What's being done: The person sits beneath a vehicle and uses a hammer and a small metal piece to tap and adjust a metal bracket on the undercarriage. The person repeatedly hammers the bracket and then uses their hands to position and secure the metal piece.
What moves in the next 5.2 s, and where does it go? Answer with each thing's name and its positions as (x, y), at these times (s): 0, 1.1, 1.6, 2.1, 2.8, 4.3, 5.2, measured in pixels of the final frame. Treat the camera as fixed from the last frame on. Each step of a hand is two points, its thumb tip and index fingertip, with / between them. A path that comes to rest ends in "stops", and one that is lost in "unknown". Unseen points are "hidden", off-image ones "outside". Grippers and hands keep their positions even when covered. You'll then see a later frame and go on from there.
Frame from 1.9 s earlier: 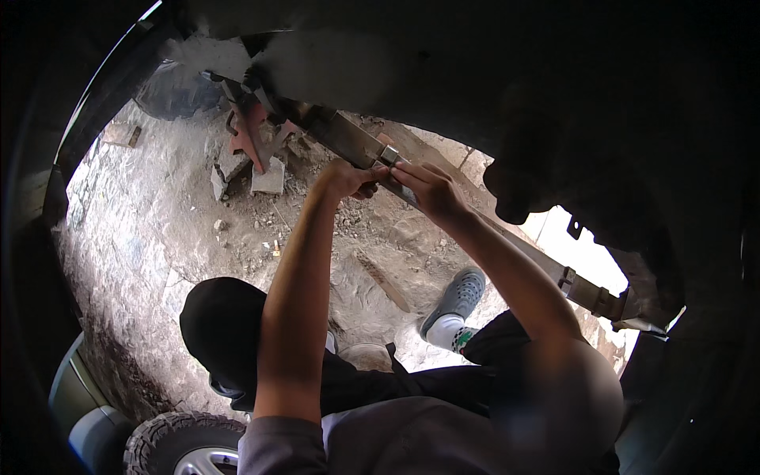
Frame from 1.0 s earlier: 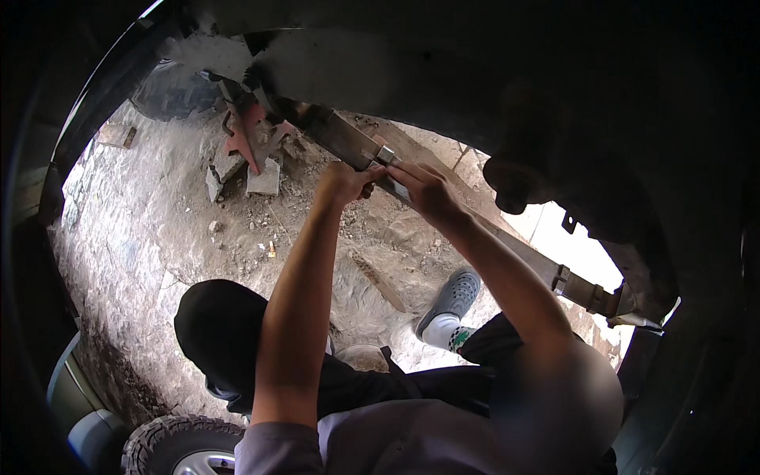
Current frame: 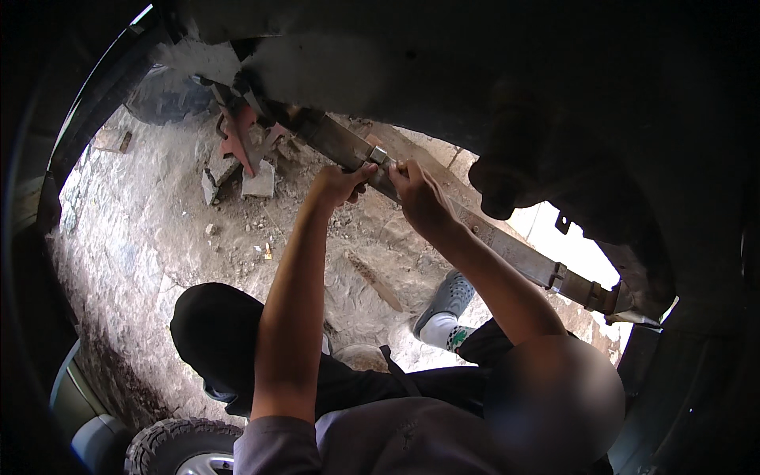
small folded piece of brown sandpaper: (393, 166) (392, 158) (408, 175) (411, 179) (412, 170) (432, 187) (417, 175)
right hand: (402, 186)/(396, 172) (401, 171)/(401, 158) (418, 192)/(411, 179) (419, 193)/(411, 180) (420, 188)/(414, 172) (444, 206)/(431, 185) (434, 196)/(416, 173)

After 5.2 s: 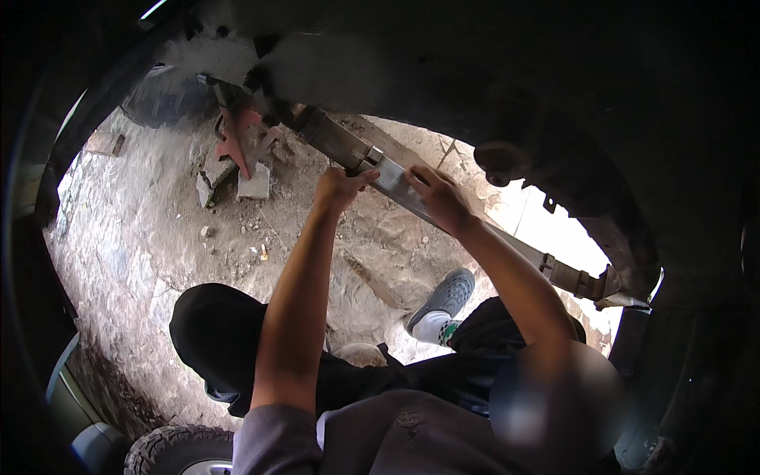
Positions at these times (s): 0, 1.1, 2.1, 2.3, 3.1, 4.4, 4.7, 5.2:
small folded piece of brown sandpaper: (407, 176) (434, 193) (403, 165) (420, 190) (403, 188) (372, 273) (361, 267) (345, 266)
left hand: (378, 176)/(356, 189) (377, 174)/(363, 196) (380, 174)/(356, 200) (375, 178)/(354, 197) (369, 169)/(351, 198) (368, 255)/(373, 270) (361, 256)/(365, 261) (340, 251)/(344, 263)
right hand: (424, 195)/(407, 173) (449, 209)/(430, 192) (415, 180)/(398, 160) (437, 208)/(416, 192) (422, 204)/(397, 189) (373, 276)/(377, 266) (359, 279)/(367, 267) (372, 298)/(380, 282)

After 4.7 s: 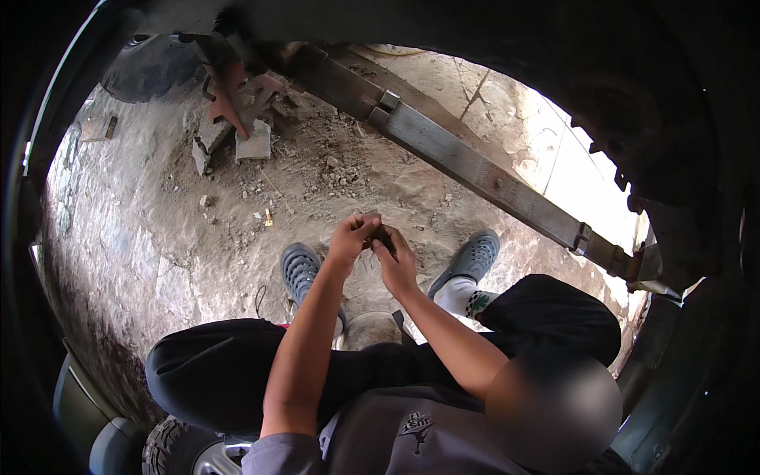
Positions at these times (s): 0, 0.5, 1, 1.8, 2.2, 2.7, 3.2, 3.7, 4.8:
wooden-handled wire brush: hidden (379, 238) (388, 224) (411, 127) (409, 108) (402, 128) (400, 142) (393, 153) (425, 114)
small folded piece of brown sandpaper: (375, 230) (357, 230) (311, 152) (334, 135) (336, 141) (333, 140) (321, 138) (316, 137) (314, 147)
left hand: (376, 217)/(380, 223) (351, 213)/(356, 226) (321, 145)/(318, 148) (353, 132)/(351, 140) (356, 138)/(352, 147) (351, 134)/(351, 141) (340, 135)/(338, 146) (334, 131)/(337, 138) (333, 142)/(332, 144)
right hand: (374, 243)/(383, 229) (389, 262)/(397, 244) (392, 256)/(401, 226) (402, 148)/(426, 113) (396, 123)/(411, 94) (378, 155)/(409, 120) (374, 167)/(410, 131) (363, 184)/(402, 145) (397, 134)/(435, 97)

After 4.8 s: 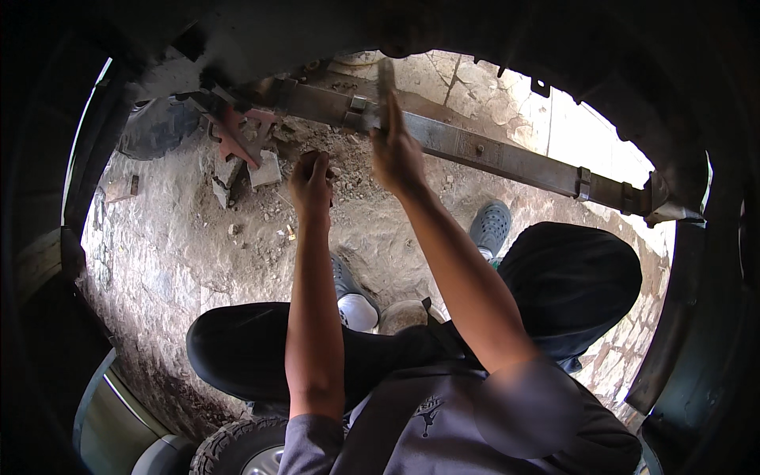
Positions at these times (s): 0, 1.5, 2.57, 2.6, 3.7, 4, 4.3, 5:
wooden-handled wire brush: (387, 107) (380, 158) (385, 129) (379, 128) (359, 134) (348, 101) (351, 142) (340, 120)
small folded piece of brown sandpaper: (309, 162) (304, 154) (305, 168) (304, 171) (295, 157) (293, 157) (287, 161) (285, 168)
left hand: (323, 153)/(324, 155) (316, 146)/(319, 152) (312, 160)/(319, 169) (311, 162)/(317, 171) (302, 145)/(310, 151) (300, 145)/(307, 156) (295, 150)/(301, 161) (291, 157)/(299, 169)
right hand: (374, 131)/(397, 91) (375, 192)/(394, 145) (409, 146)/(391, 115) (402, 147)/(384, 117) (370, 167)/(374, 123) (353, 126)/(362, 87) (356, 182)/(371, 134) (336, 153)/(355, 114)

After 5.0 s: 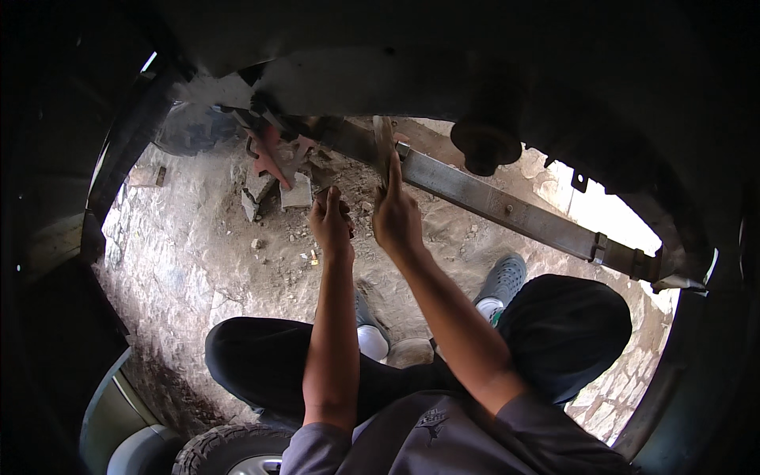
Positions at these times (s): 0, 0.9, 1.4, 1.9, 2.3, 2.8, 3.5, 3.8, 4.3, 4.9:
wooden-handled wire brush: (385, 159) (386, 154) (383, 138) (383, 126) (377, 169) (340, 169) (348, 152) (353, 139) (357, 122) (358, 134)
small folded piece of brown sandpaper: (324, 196) (320, 193) (325, 194) (328, 192) (320, 203) (300, 208) (298, 214) (298, 210) (312, 201) (296, 209)
left hand: (332, 186)/(337, 199) (327, 183)/(333, 189) (335, 184)/(337, 194) (339, 183)/(342, 191) (331, 193)/(333, 202) (304, 198)/(312, 205) (303, 206)/(311, 211) (301, 198)/(309, 207) (317, 191)/(325, 198) (302, 197)/(308, 206)
right hand: (376, 191)/(399, 155) (377, 184)/(401, 149) (380, 178)/(398, 129) (383, 155)/(394, 123) (372, 202)/(394, 159) (336, 213)/(356, 167) (339, 187)/(361, 150) (342, 165)/(369, 127) (346, 143)/(367, 109) (347, 155)/(373, 120)

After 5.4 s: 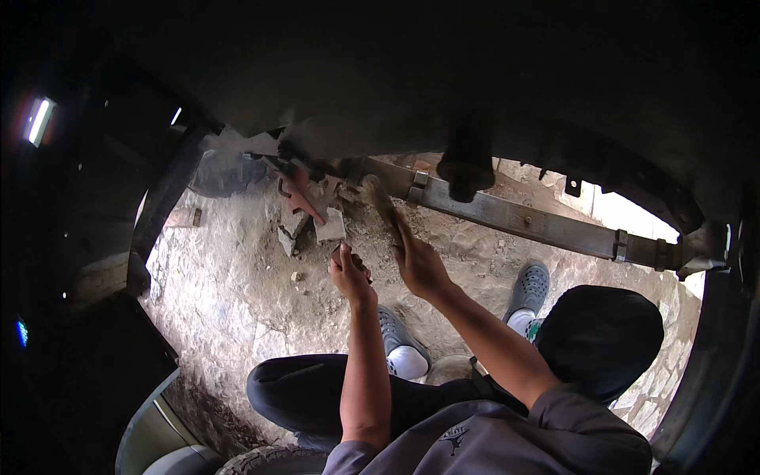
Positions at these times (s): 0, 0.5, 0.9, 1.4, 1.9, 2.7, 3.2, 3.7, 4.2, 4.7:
wooden-handled wire brush: (387, 214) (386, 198) (377, 189) (374, 195) (358, 173) (378, 194) (375, 194) (394, 175) (423, 163) (426, 165)
small folded piece of brown sandpaper: (338, 253) (344, 247) (336, 253) (337, 246) (329, 252) (326, 254) (324, 255) (315, 270) (333, 253) (338, 252)
left hand: (342, 244)/(348, 254) (348, 237)/(354, 248) (340, 245)/(346, 251) (338, 236)/(345, 244) (332, 244)/(339, 249) (320, 248)/(329, 250) (320, 250)/(328, 253) (305, 261)/(313, 264) (335, 244)/(342, 247) (340, 242)/(348, 249)
right hand: (394, 251)/(402, 211) (378, 229)/(398, 192) (361, 209)/(391, 175) (363, 227)/(385, 187) (352, 207)/(374, 158) (380, 234)/(399, 190) (372, 230)/(393, 188) (400, 208)/(414, 162) (423, 190)/(438, 149) (425, 199)/(436, 164)

